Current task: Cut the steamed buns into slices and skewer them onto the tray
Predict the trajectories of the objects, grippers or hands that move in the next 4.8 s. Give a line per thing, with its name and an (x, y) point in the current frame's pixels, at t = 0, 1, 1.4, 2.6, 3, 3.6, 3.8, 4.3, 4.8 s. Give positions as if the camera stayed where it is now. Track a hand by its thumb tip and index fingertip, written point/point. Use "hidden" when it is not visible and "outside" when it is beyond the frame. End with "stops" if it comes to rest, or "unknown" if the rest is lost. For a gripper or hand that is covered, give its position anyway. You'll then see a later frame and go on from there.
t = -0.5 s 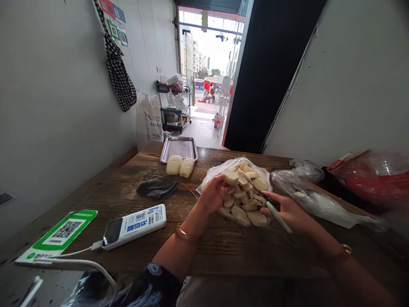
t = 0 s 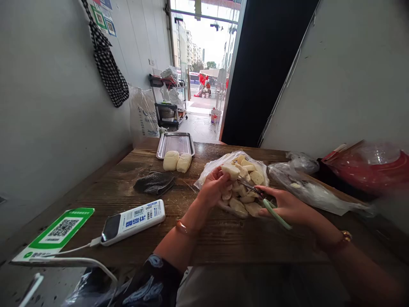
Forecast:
green-handled scissors: (263, 200) (261, 200) (262, 197) (259, 201) (259, 202) (257, 201) (258, 202) (257, 204) (253, 200)
left hand: (231, 175)/(230, 167) (234, 177)/(229, 167) (231, 174)/(232, 174) (232, 175)/(232, 177) stops
right hand: (258, 212)/(253, 188) (254, 209)/(246, 201) (253, 205)/(249, 193) (250, 209)/(247, 196) (250, 212)/(246, 192) (247, 207)/(245, 195) (247, 207)/(244, 199) (247, 212)/(244, 192) (242, 204)/(240, 199)

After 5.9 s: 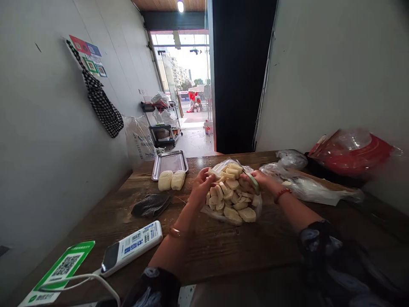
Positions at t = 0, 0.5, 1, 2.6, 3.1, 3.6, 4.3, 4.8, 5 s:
green-handled scissors: (246, 178) (250, 169) (248, 160) (293, 215) (287, 213) (288, 214) (240, 213) (273, 205) (287, 210)
plastic bag of bun slices: (233, 194) (232, 192) (232, 192) (224, 191) stops
steamed bun: (166, 180) (166, 180) (166, 180) (166, 181) (164, 180) (169, 180) (181, 180) (196, 194) (188, 188)
steamed bun: (178, 180) (178, 180) (178, 180) (179, 181) (178, 177) (186, 180) (204, 186) (256, 196) (268, 201)

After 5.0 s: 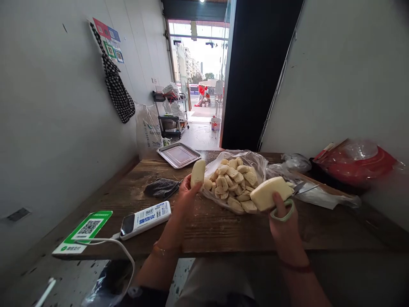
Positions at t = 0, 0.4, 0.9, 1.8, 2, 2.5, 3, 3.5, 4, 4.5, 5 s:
green-handled scissors: (288, 203) (282, 201) (262, 194) (280, 202) (272, 200) (267, 198) (263, 196) (262, 195) (264, 196) (257, 193) (259, 193)
steamed bun: (197, 175) (189, 181) (187, 184) stops
steamed bun: (271, 194) (260, 201) (243, 198) (237, 181) (233, 182) (232, 184) (234, 185) stops
left hand: (201, 182)/(197, 174) (197, 181)/(193, 174) (233, 187)/(247, 192) (237, 175)/(238, 174) (234, 180)/(234, 176) (234, 180)/(234, 177) (237, 183)/(236, 177) (236, 183)/(236, 178) (235, 182)/(237, 179) (237, 183)/(237, 180) (234, 181)/(237, 179)
right hand: (273, 192)/(274, 192) (262, 199)/(269, 194) (244, 200)/(250, 182) (273, 207)/(272, 195) (268, 207)/(265, 192) (264, 209)/(257, 186) (261, 211)/(252, 184) (258, 202)/(253, 189) (261, 208)/(254, 187) (253, 206)/(247, 184) (255, 203)/(250, 187)

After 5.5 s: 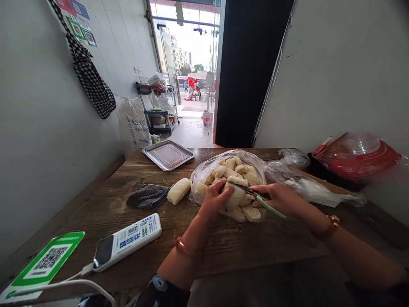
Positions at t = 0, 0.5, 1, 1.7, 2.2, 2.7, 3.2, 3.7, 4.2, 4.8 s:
green-handled scissors: (257, 195) (267, 193) (269, 198) (270, 204) (270, 203) (272, 201) (270, 203) (269, 201) (271, 205) (266, 201)
left hand: (235, 187)/(236, 185) (219, 176)/(226, 178) (235, 190)/(234, 182) (236, 190)/(233, 181) (238, 192)/(235, 183) (236, 192)/(236, 182) (238, 191)/(238, 183) (240, 193)/(239, 187) (235, 188)/(238, 187) (240, 191)/(239, 187)
right hand: (252, 203)/(245, 193) (261, 203)/(256, 187) (264, 211)/(257, 188) (267, 223)/(255, 188) (267, 222)/(255, 191) (267, 212)/(262, 194) (266, 223)/(253, 188) (263, 212)/(256, 193) (268, 219)/(257, 193) (259, 212)/(252, 193)

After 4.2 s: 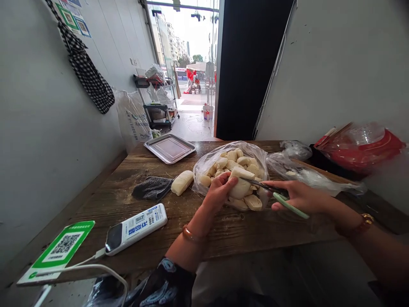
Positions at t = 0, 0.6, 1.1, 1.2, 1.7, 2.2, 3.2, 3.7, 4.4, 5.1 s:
green-handled scissors: (272, 194) (267, 190) (265, 192) (263, 191) (259, 182) (268, 188) (271, 193) (272, 192) (271, 193) (267, 191)
steamed bun: (241, 182) (241, 183) (242, 184) (243, 184) (236, 182) (230, 179) (236, 180) stops
left hand: (237, 178)/(240, 177) (242, 181)/(241, 178) (242, 182)/(242, 178) (243, 183)/(242, 178) (236, 176)/(236, 176) (227, 169)/(231, 169) (240, 181)/(236, 171) (240, 181)/(236, 171) (237, 179)/(240, 175) (241, 182)/(242, 179)
right hand: (269, 207)/(258, 183) (260, 201)/(254, 183) (260, 206)/(252, 183) (258, 204)/(250, 183) (252, 188)/(251, 186) (265, 199)/(259, 181) (268, 212)/(255, 179) (266, 202)/(262, 185) (266, 210)/(257, 181) (262, 201)/(257, 185)

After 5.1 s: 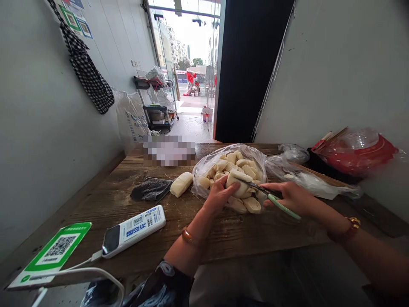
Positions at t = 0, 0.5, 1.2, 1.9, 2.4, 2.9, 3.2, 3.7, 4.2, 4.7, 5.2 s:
green-handled scissors: (267, 194) (270, 198) (262, 192) (257, 189) (261, 180) (276, 195) (274, 198) (272, 197) (272, 197) (273, 197) (267, 197)
steamed bun: (238, 183) (240, 181) (240, 184) (238, 183) (230, 181) (234, 180) (234, 179) (236, 180) (235, 181) (236, 179) (238, 182)
left hand: (241, 184)/(241, 182) (236, 179)/(241, 178) (239, 182)/(240, 180) (239, 182)/(237, 180) (224, 171)/(231, 174) (236, 179)/(233, 170) (236, 179)/(233, 168) (239, 182)/(236, 170) (238, 182)/(236, 171) (236, 181)/(239, 175) (241, 184)/(241, 179)
right hand: (262, 203)/(256, 188) (263, 210)/(255, 187) (257, 201)/(252, 187) (253, 197)/(247, 186) (253, 184)/(255, 177) (271, 209)/(263, 181) (270, 213)/(260, 183) (267, 214)/(257, 184) (266, 205)/(262, 193) (267, 210)/(259, 186) (261, 209)/(254, 185)

